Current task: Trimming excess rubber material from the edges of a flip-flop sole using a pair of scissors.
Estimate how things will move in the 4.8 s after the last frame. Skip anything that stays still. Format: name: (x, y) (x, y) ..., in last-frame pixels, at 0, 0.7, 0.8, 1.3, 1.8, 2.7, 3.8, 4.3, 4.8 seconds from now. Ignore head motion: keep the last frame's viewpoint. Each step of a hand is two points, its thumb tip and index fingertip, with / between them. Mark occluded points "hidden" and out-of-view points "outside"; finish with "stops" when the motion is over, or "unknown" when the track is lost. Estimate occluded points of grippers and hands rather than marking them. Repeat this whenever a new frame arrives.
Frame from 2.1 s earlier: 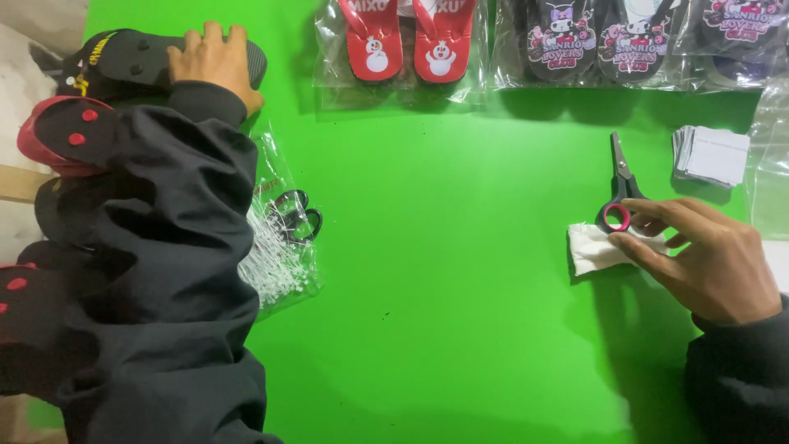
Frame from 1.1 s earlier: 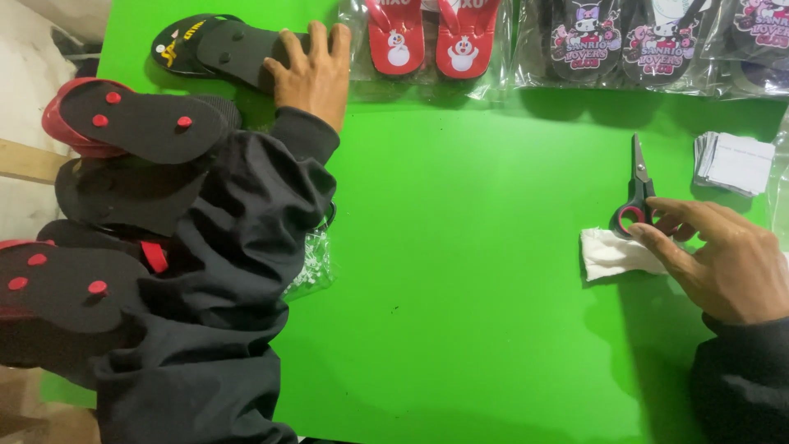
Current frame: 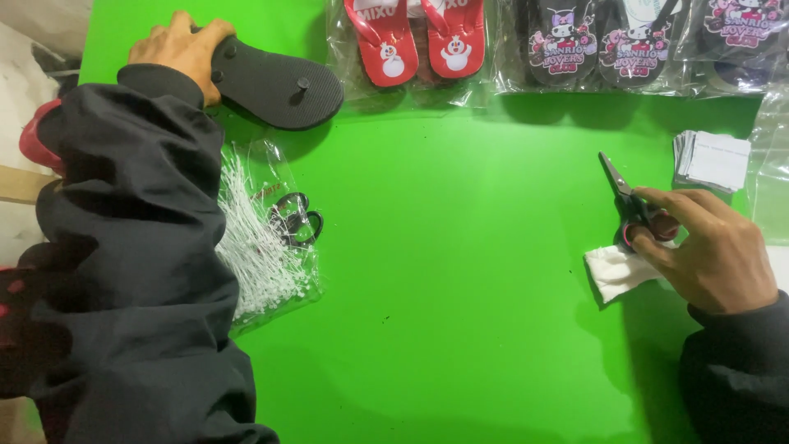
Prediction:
black Spider-Man flip-flop: (265, 83) (451, 266) (460, 282) (464, 287) (656, 254) (534, 154) (516, 131) stops
black Spider-Man flip-flop: (228, 80) (416, 161) (454, 188) stops
black and pink scissors: (631, 206) (649, 185) (633, 196) (622, 202) (625, 165) (584, 249) stops
left hand: (211, 97)/(225, 32) (421, 185)/(465, 173) (460, 217)/(497, 209) (461, 291)/(492, 290) (559, 335)/(618, 175) (539, 187)/(524, 175) (517, 203)/(506, 130) (519, 203)/(506, 141) (519, 209)/(507, 148)
right hand: (643, 240)/(642, 197) (649, 214)/(667, 177) (640, 220)/(652, 184) (625, 235)/(628, 190) (621, 234)/(647, 188) (565, 275)/(589, 240) (564, 292)/(594, 246) (563, 297)/(589, 254) (561, 298)/(590, 255)

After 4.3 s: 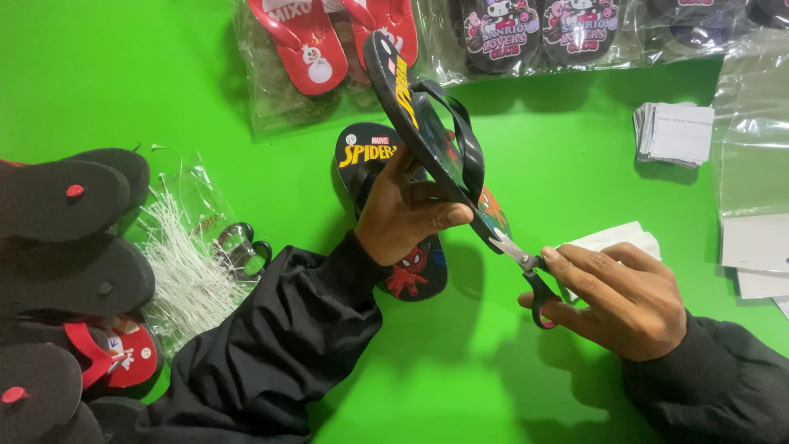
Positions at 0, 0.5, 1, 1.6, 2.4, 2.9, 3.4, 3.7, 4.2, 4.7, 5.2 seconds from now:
black Spider-Man flip-flop: (439, 144) (439, 145) (442, 149) (447, 156) (448, 162) (452, 172) (461, 177) (466, 182) (469, 180) (475, 190) (476, 191)
left hand: (467, 214)/(450, 143) (467, 220)/(450, 151) (471, 225)/(455, 146) (475, 237)/(461, 150) (479, 250)/(463, 160) (487, 257)/(473, 177) (494, 269)/(481, 185) (496, 272)/(482, 184) (484, 243)/(449, 129) (493, 265)/(472, 162) (496, 267)/(476, 160)

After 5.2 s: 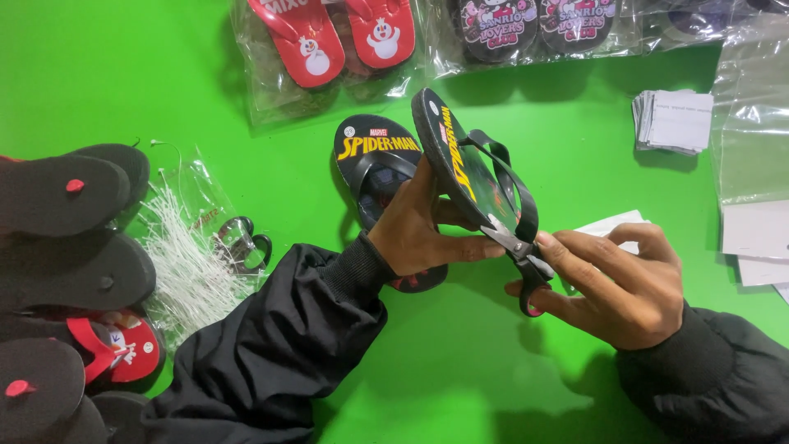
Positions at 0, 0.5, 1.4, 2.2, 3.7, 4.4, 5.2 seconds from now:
black and pink scissors: (523, 255) (524, 256) (523, 256) (526, 252) (530, 264) (527, 265) (509, 264)
left hand: (494, 255)/(474, 149) (497, 258)/(475, 151) (503, 265)/(482, 162) (495, 243)/(435, 98) (498, 254)/(433, 116) (500, 252)/(414, 112) (501, 263)/(415, 129)
right hand: (517, 285)/(544, 240) (516, 287)/(544, 241) (515, 288)/(542, 240) (522, 291)/(548, 240) (525, 295)/(549, 249) (511, 303)/(548, 249) (498, 307)/(533, 250)

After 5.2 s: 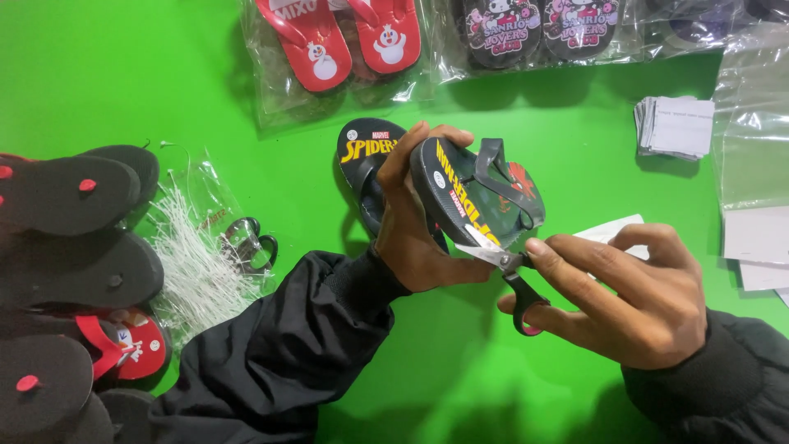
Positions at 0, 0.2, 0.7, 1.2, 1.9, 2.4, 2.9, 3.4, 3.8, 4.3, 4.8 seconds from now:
black Spider-Man flip-flop: (477, 192) (475, 193) (480, 198) (485, 203) (488, 205) (488, 206) (488, 206) (489, 206) (487, 207) (469, 196) (477, 199)
black and pink scissors: (512, 265) (510, 267) (509, 268) (509, 272) (512, 274) (512, 278) (511, 280) (511, 279) (511, 282) (513, 269) (514, 270)
left hand: (504, 264)/(421, 132) (502, 261)/(411, 138) (510, 268)/(421, 146) (513, 269)/(432, 151) (514, 270)/(432, 165) (515, 270)/(435, 168) (506, 266)/(439, 180) (508, 263)/(441, 181) (503, 274)/(436, 179) (505, 254)/(412, 148) (511, 256)/(415, 159)
right hand: (501, 308)/(535, 251) (508, 301)/(531, 254) (505, 304)/(533, 258) (503, 305)/(535, 258) (506, 310)/(537, 264) (499, 314)/(537, 266) (495, 323)/(539, 263) (502, 314)/(537, 264) (491, 325)/(537, 264) (500, 306)/(537, 256) (511, 294)/(534, 262)

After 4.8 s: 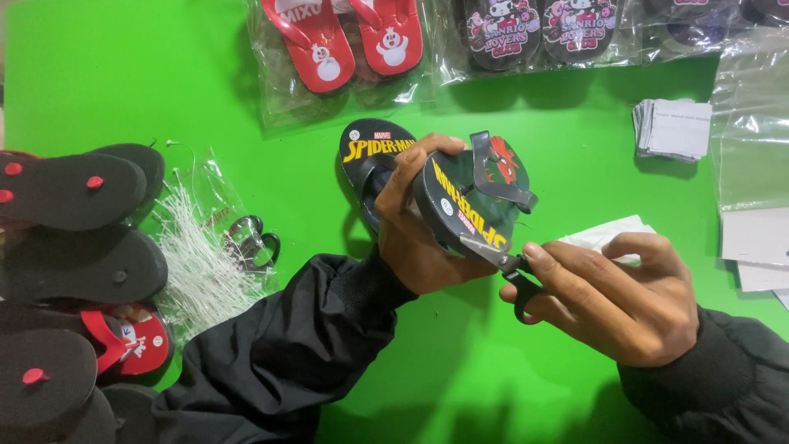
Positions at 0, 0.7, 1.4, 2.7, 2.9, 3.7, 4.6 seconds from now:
black Spider-Man flip-flop: (475, 195) (485, 202) (490, 205) (487, 202) (490, 203) (487, 199) (479, 196)
black and pink scissors: (512, 266) (510, 275) stops
left hand: (508, 253)/(414, 155) (507, 261)/(438, 173) (509, 272)/(458, 190) (510, 256)/(447, 187) (508, 266)/(457, 200) (511, 258)/(462, 202) (511, 257)/(460, 208)
right hand: (509, 291)/(531, 258) (506, 306)/(533, 259) (491, 323)/(536, 261) (490, 319)/(535, 258) (488, 330)/(534, 262) (494, 325)/(538, 266) (487, 329)/(539, 262)

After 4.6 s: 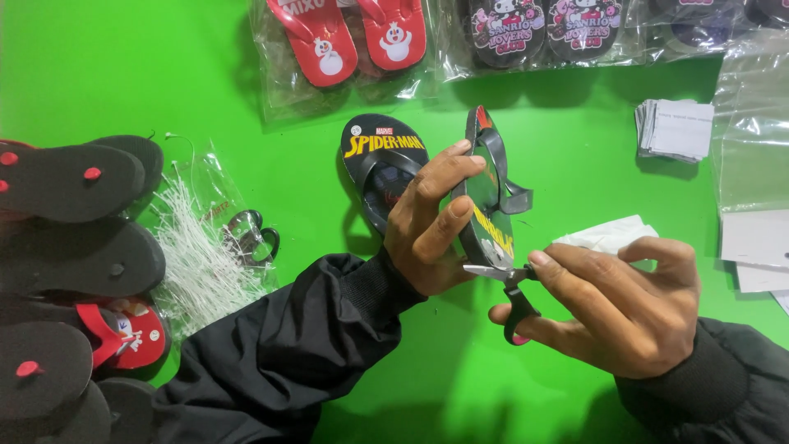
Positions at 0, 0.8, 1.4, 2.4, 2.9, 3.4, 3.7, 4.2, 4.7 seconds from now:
black Spider-Man flip-flop: (483, 192) (481, 187) (472, 179) (469, 177) (487, 184) (499, 169) (477, 160) (400, 118) (415, 114)
black and pink scissors: (513, 279) (516, 277) (518, 278) (536, 259) (594, 260) (647, 261) (598, 271) (520, 235) (514, 235)
left hand: (513, 255)/(465, 203) (503, 224)/(472, 206) (459, 198)/(481, 212) (494, 199)/(473, 170) (516, 197)/(518, 190) (468, 173)/(434, 157) (492, 221)/(483, 141) (452, 202)/(421, 115) (462, 201)/(427, 116)
right hand: (487, 326)/(541, 260) (492, 329)/(540, 260) (495, 338)/(540, 263) (511, 322)/(559, 257) (550, 279)/(588, 231) (578, 269)/(608, 244) (557, 275)/(588, 256) (490, 263)/(524, 219) (493, 244)/(515, 224)

